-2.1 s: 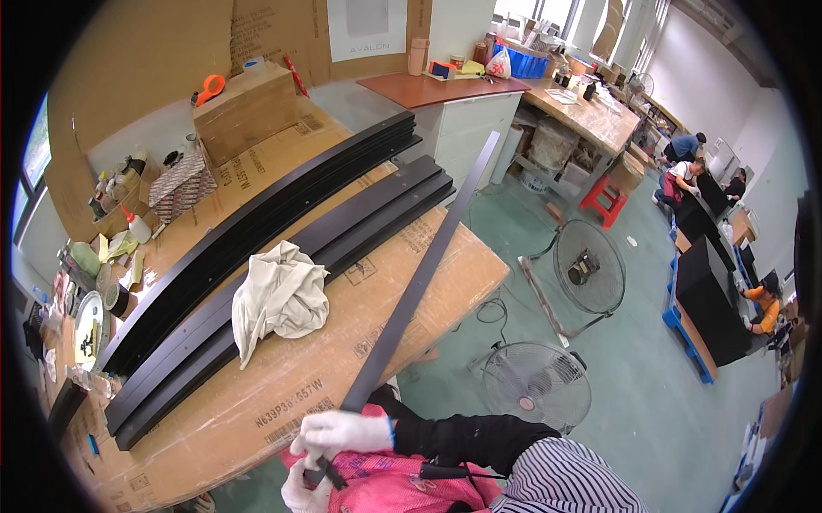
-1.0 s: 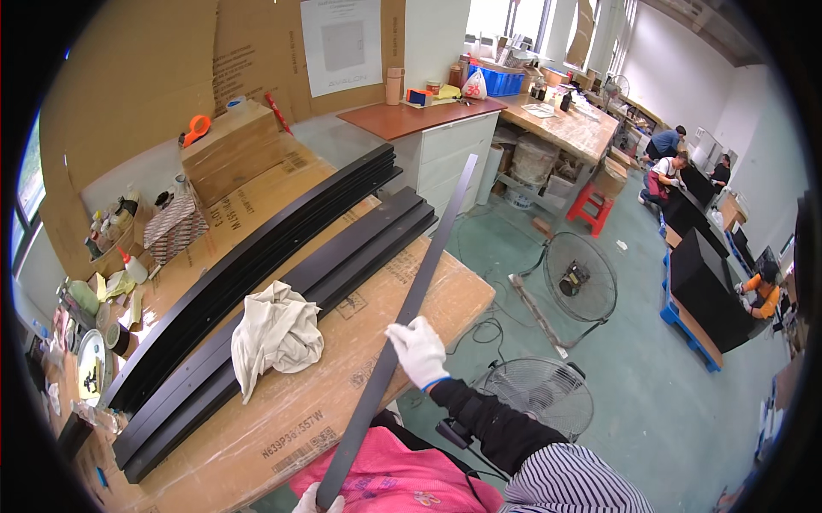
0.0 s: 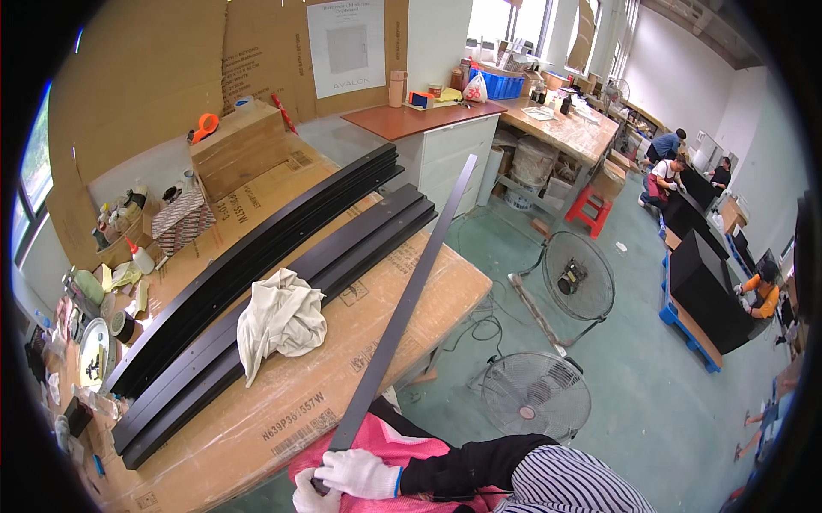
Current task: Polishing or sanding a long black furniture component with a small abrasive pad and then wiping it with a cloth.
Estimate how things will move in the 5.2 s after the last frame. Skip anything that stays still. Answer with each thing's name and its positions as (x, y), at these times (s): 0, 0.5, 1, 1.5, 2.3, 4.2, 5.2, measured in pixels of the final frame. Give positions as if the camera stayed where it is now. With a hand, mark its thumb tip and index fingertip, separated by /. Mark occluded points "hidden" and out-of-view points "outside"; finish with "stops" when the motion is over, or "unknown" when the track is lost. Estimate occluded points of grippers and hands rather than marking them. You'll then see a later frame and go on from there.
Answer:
long black strip: (399, 321) (391, 345) (391, 348) (399, 373) (394, 375) (369, 452) (373, 475)
left hand: (340, 482)/(314, 469) (341, 486)/(317, 476) (348, 481)/(326, 454) (334, 479)/(350, 473) (334, 506)/(332, 498) outside/(298, 509) outside/(316, 512)
right hand: (330, 478)/(326, 472) (387, 331)/(392, 331) (460, 251)/(454, 254) (357, 437)/(346, 452) (420, 273)/(409, 271) (468, 240)/(460, 240) (394, 435)/(383, 422)

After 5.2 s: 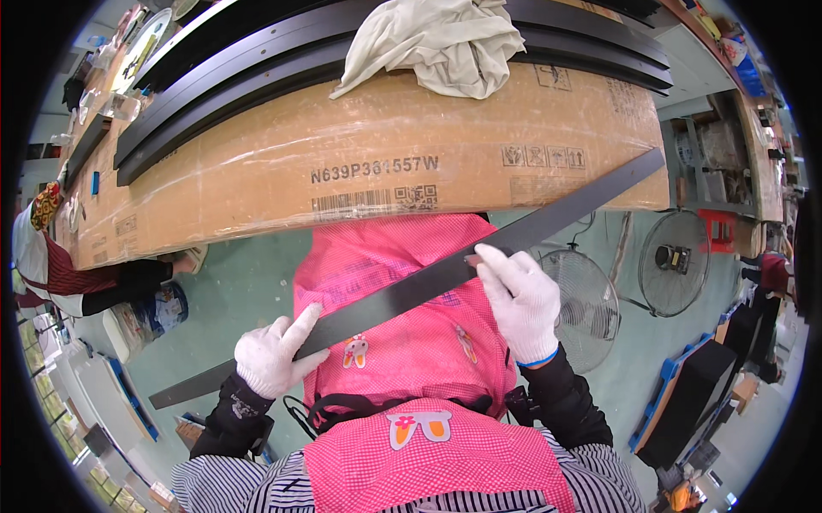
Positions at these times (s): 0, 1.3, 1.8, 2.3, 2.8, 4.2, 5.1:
long black strip: (411, 292) (375, 286) (391, 318) (379, 303) (368, 289) (300, 258) (456, 241)
left hand: (323, 356)/(315, 304) (265, 355)/(256, 318) (299, 350)/(316, 379) (264, 366)/(265, 396) (263, 353)/(254, 362) (256, 272)/(246, 269) (355, 291)/(371, 257)
right hand: (481, 273)/(482, 250) (648, 176)/(630, 157) (543, 301)/(512, 303) (615, 167)/(600, 167) (657, 146)/(641, 125) (506, 119)/(515, 140) (622, 214)/(599, 200)

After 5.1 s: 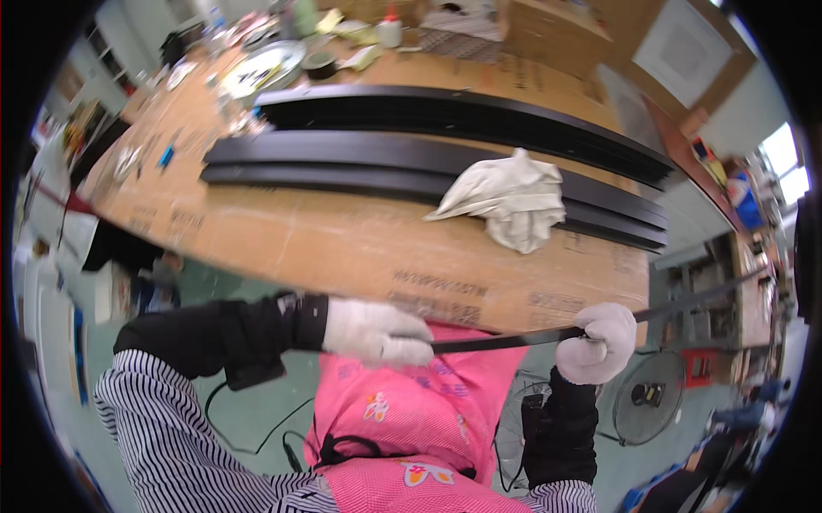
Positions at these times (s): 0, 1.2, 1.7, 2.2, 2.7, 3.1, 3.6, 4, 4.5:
long black strip: (507, 341) (480, 140) (484, 136) (484, 136) (484, 136) (484, 136) (484, 136) hidden hidden
long black strip: hidden hidden hidden (511, 205) (511, 205) (493, 204) (481, 240) (502, 317) (462, 310)
off-white cloth: (510, 199) (510, 199) (510, 199) (517, 199) (549, 286) (537, 265) (538, 291) (508, 280) (624, 313)
left hand: (430, 360)/(433, 344) (451, 149)/(447, 126) (456, 168)/(459, 154) (424, 221)/(432, 179) (500, 254)/(515, 224) (436, 211)/(443, 176) (424, 251)/(421, 222) (405, 334)/(419, 292) (376, 325)/(383, 281)
right hand: (599, 332)/(589, 327) (573, 325)/(565, 326) (574, 322)/(563, 321) (566, 316)/(561, 316) (594, 302)/(589, 294) (519, 275)/(532, 262) (529, 307)/(539, 300) (457, 309)/(469, 293) (642, 298)/(644, 301)

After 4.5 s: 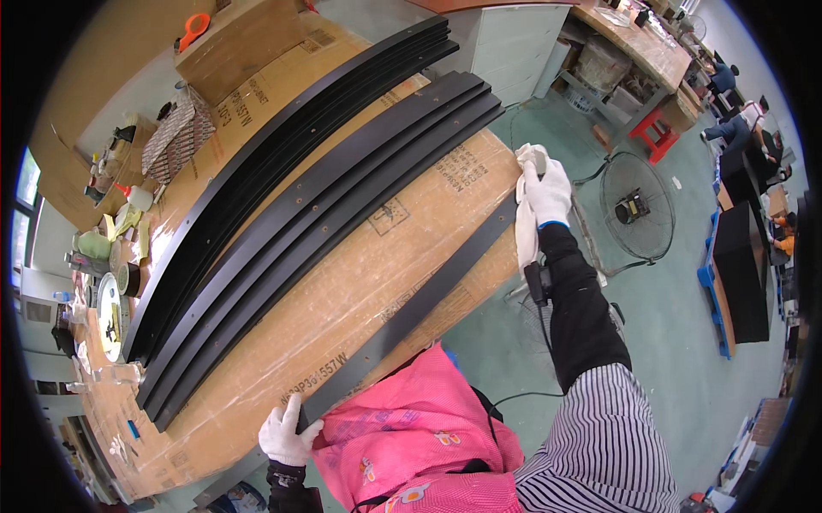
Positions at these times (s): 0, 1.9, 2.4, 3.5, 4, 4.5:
long black strip: (363, 360) (434, 322) (459, 285) (356, 365) (425, 309) (380, 330)
off-white cloth: (527, 192) (506, 149) (410, 338) (483, 185) (319, 453) (426, 280)
left hand: (323, 426)/(294, 396) (353, 424)/(369, 442) (360, 425)/(368, 438) (273, 475)/(257, 456) (322, 484)/(313, 469) (303, 474)/(299, 470)
right hand: (527, 167)/(533, 165) (498, 174)/(505, 156) (402, 382)/(411, 379) (488, 191)/(490, 179) (346, 455)/(342, 448) (412, 313)/(427, 309)

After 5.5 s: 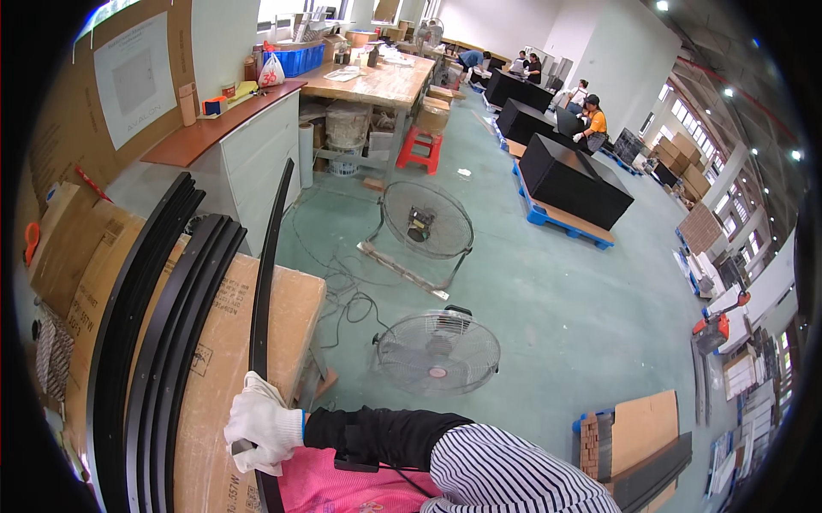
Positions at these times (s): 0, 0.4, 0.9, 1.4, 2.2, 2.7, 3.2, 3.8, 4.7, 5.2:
long black strip: (258, 363) (257, 387) (252, 411) (255, 394) (257, 392) (266, 434) (265, 416) (257, 381) (210, 445) (227, 454)
off-white cloth: (261, 442) (270, 495) (249, 358) (263, 505) (271, 505) (257, 388) (293, 491) (261, 458) (259, 283) (172, 385)
small abrasive pad: (240, 446) (238, 405) (239, 352) hidden hidden (255, 384) hidden hidden (258, 234) (274, 261)
right hand: (248, 471)/(249, 449) outside (244, 378)/(246, 370) outside outside (253, 407)/(245, 395) outside (269, 486)/(266, 472) (240, 235)/(251, 239) (184, 327)/(183, 330)

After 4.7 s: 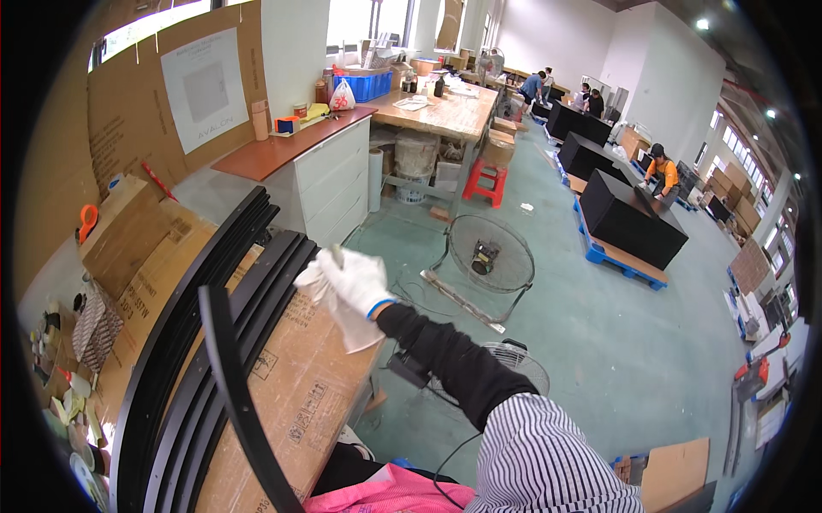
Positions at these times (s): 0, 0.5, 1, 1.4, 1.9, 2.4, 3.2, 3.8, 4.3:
long black strip: (257, 442) (273, 453) (321, 476) outside outside outside stops
off-white cloth: (337, 301) (230, 382) stops
small abrasive pad: (338, 255) (351, 282) (364, 308) (374, 327) (342, 319) (330, 328) (332, 329) (331, 329) (332, 336)
right hand: (322, 255)/(329, 259) (253, 332)/(250, 334) (407, 309)/(394, 331) (377, 330)/(374, 330) (346, 328)/(346, 316) (335, 328)/(334, 321) (340, 332)/(339, 329) (339, 330)/(338, 327) (341, 335)/(343, 332)

